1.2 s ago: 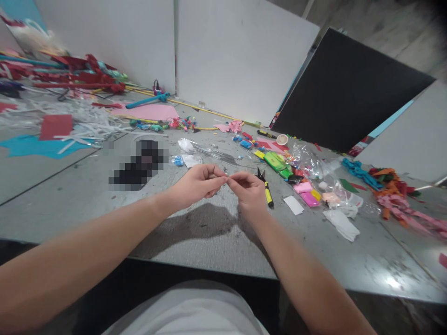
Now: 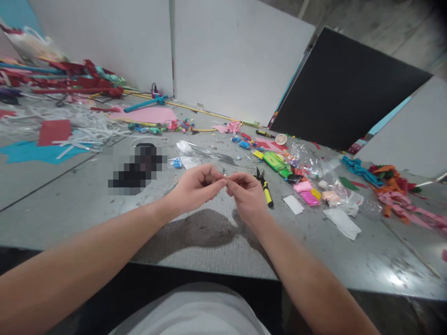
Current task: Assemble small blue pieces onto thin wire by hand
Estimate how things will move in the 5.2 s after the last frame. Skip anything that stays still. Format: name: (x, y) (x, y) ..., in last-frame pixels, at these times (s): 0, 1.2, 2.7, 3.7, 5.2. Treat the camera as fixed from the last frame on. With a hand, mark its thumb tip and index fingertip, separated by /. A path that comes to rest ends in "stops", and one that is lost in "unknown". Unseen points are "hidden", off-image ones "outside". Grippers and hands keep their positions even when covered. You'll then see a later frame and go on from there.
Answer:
short thin wire: (226, 179) (225, 185) (221, 191) (223, 187) (226, 183)
left hand: (231, 185)/(219, 186) (229, 184)/(218, 189) (227, 194)/(213, 195) (229, 191)/(216, 191) (229, 185)/(223, 186)
right hand: (224, 180)/(227, 180) (229, 196)/(220, 186) (221, 200)/(215, 191) (231, 188)/(235, 195) (227, 184)/(227, 185)

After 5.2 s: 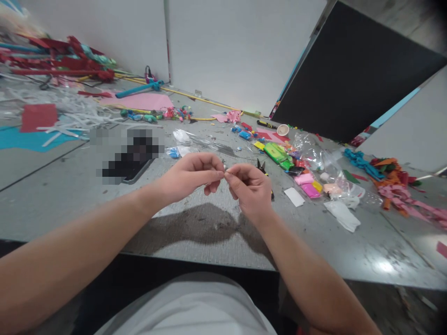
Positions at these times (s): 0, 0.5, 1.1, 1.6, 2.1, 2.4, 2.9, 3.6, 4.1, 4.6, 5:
short thin wire: (224, 173) (220, 177) (217, 196) (218, 200) (216, 203) (218, 201) (217, 198) (218, 190) stops
left hand: (227, 175)/(221, 177) (225, 181)/(215, 180) (218, 204)/(213, 201) (218, 206)/(209, 205) (211, 208)/(205, 204) (217, 208)/(209, 206) (217, 205)/(209, 203) (220, 193)/(211, 194) (221, 193)/(215, 194) (220, 195)/(213, 195) (218, 197)/(213, 198)
right hand: (226, 174)/(226, 176) (226, 188)/(218, 184) (227, 203)/(217, 200) (225, 208)/(217, 204) (223, 210)/(214, 205) (223, 210)/(214, 208) (224, 211)/(212, 202) (221, 208)/(213, 189) stops

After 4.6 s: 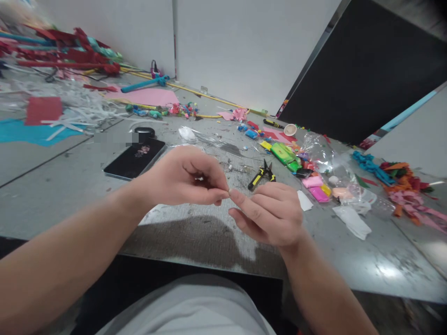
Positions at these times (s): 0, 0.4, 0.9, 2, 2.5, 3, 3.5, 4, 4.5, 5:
small blue piece: hidden hidden hidden hidden hidden (220, 184) (216, 183) (220, 177) (224, 173) (221, 173)
short thin wire: (229, 193) (230, 193) (233, 194) hidden hidden hidden (208, 175) (215, 173) (223, 175) (223, 176)
left hand: (230, 198)/(222, 198) (228, 201)/(223, 202) (228, 195)/(228, 199) (227, 189)/(227, 191) (227, 188)/(225, 188) (213, 179)/(215, 181) (201, 175)/(200, 177) (214, 176)/(211, 174) (223, 180)/(221, 177) (221, 176)/(214, 173)
right hand: (232, 210)/(227, 194) (231, 210)/(224, 194) (235, 201)/(233, 195) (260, 201)/(258, 198) (249, 218)/(251, 200) (246, 211)/(258, 193) (218, 183)/(221, 182) (219, 180)/(221, 181) (224, 175)/(226, 183) (221, 177)/(225, 187)

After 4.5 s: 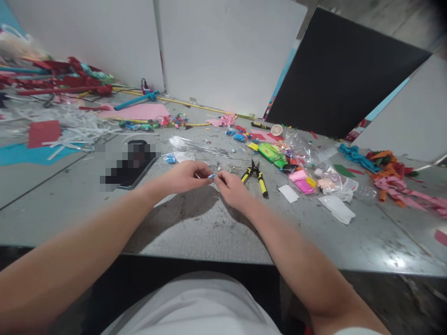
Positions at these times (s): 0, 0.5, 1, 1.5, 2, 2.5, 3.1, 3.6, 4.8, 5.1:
right hand: (213, 177)/(216, 185) (208, 179)/(214, 189) (210, 185)/(210, 184) (209, 183)/(209, 180) (210, 180)/(216, 189) (218, 175)/(218, 181) (215, 179)/(215, 180) (210, 179)/(211, 180) (212, 182)/(211, 181) (211, 181)/(210, 177)

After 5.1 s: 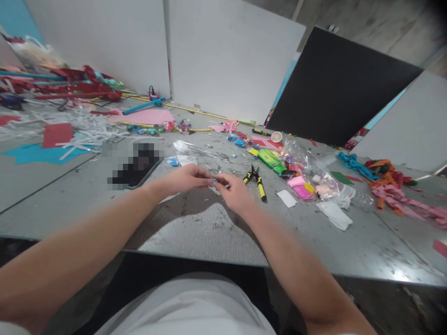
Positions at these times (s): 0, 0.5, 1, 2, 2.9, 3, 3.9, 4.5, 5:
right hand: (212, 183)/(211, 180) (222, 176)/(221, 176) (212, 183)/(214, 180) (214, 185)/(211, 186) (212, 186)/(215, 183) (211, 186)/(216, 182) (211, 186)/(213, 181) (219, 178)/(218, 179) (209, 190)/(214, 184)

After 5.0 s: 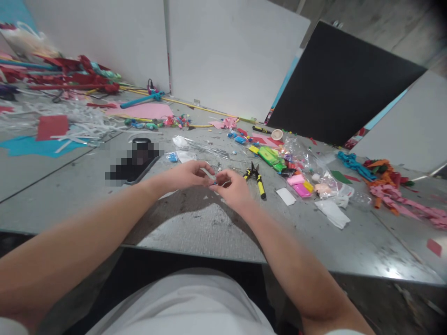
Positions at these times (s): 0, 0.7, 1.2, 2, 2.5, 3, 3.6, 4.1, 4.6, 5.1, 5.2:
left hand: (214, 184)/(214, 178) (215, 177)/(211, 184) (213, 185)/(211, 179) (214, 186)/(210, 181) (214, 176)/(207, 184) (213, 188)/(206, 180) (212, 188)/(213, 178) (215, 187)/(207, 179) (213, 186)/(213, 177) stops
right hand: (209, 186)/(213, 181) (211, 182)/(211, 183) (212, 181)/(214, 181) (211, 181)/(215, 178) (214, 178)/(218, 178) (213, 180)/(218, 175) (213, 180)/(214, 177) (222, 172)/(222, 172) (214, 178)/(214, 180) stops

